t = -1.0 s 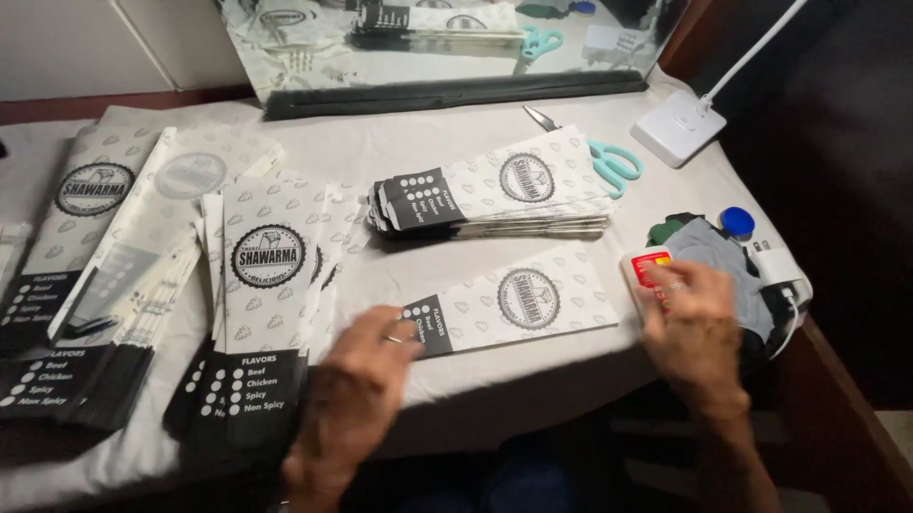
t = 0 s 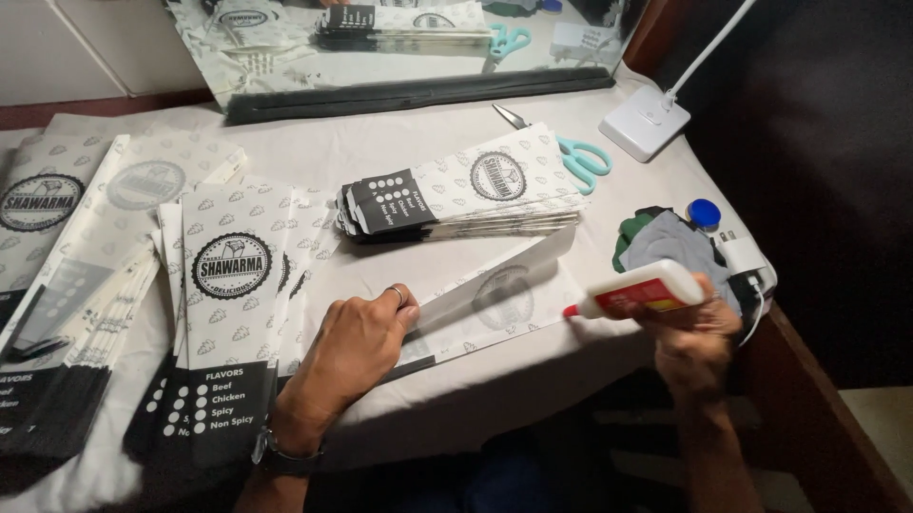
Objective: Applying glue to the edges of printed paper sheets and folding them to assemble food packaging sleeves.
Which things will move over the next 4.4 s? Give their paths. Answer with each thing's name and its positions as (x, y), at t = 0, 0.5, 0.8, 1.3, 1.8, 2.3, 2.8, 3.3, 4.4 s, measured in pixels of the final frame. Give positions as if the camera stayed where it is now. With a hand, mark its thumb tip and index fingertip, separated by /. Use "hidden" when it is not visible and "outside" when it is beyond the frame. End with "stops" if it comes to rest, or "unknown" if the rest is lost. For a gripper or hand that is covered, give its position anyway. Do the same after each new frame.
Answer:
white glue bottle with red label: (639, 295) (589, 310) (477, 341) (593, 294) (638, 286) (638, 286) (638, 286) (638, 286) (651, 288)
printed shawarma paper sleeve: (478, 302) (467, 305) (468, 300) (464, 313) (468, 308) (472, 306) (466, 309) (453, 348) (461, 182)
printed shawarma paper sleeve: (230, 301) (230, 301) (230, 301) (230, 301) (230, 301) (230, 301) (230, 301) (230, 301) (468, 307)
left hand: (413, 312)/(407, 315) (411, 304)/(407, 311) (409, 298)/(410, 306) (429, 325)/(421, 333) (453, 355)/(439, 332) (392, 374)/(381, 340) (480, 386)/(463, 344) (380, 381)/(379, 385) (434, 362)/(433, 334)
right hand: (625, 314)/(662, 289) (606, 339)/(615, 306) (475, 358)/(499, 330) (604, 294)/(622, 272) (507, 358)/(502, 320) (565, 339)/(570, 294) (485, 348)/(474, 279) (554, 214)/(548, 203) (646, 292)/(653, 273)

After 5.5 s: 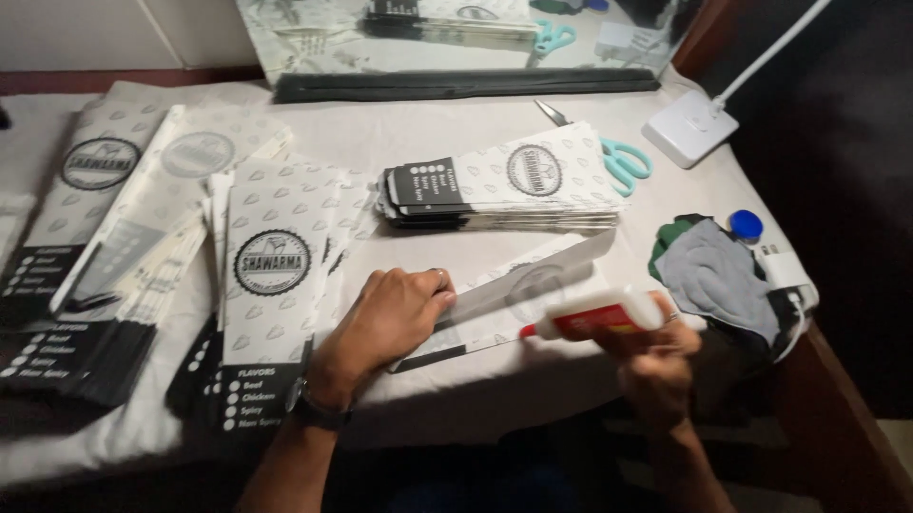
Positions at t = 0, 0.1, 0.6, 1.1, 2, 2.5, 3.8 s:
white glue bottle with red label: (599, 318) (544, 328) (622, 294) (684, 288) (684, 288) (684, 288) (697, 299)
printed shawarma paper sleeve: (499, 299) (499, 296) (497, 303) (501, 298) (500, 304) (498, 327) (513, 176)
printed shawarma paper sleeve: (270, 294) (270, 294) (270, 294) (270, 294) (270, 294) (270, 294) (504, 298)
left hand: (451, 296)/(443, 301) (452, 294)/(446, 300) (467, 322)/(455, 329) (489, 341)/(478, 323) (512, 367)/(481, 310) (491, 381)/(476, 343) (469, 347)/(472, 320)
right hand: (587, 330)/(614, 309) (544, 345)/(560, 324) (636, 293)/(646, 276) (563, 336)/(556, 305) (491, 371)/(486, 287) (574, 248)/(586, 235) (686, 304)/(699, 292)

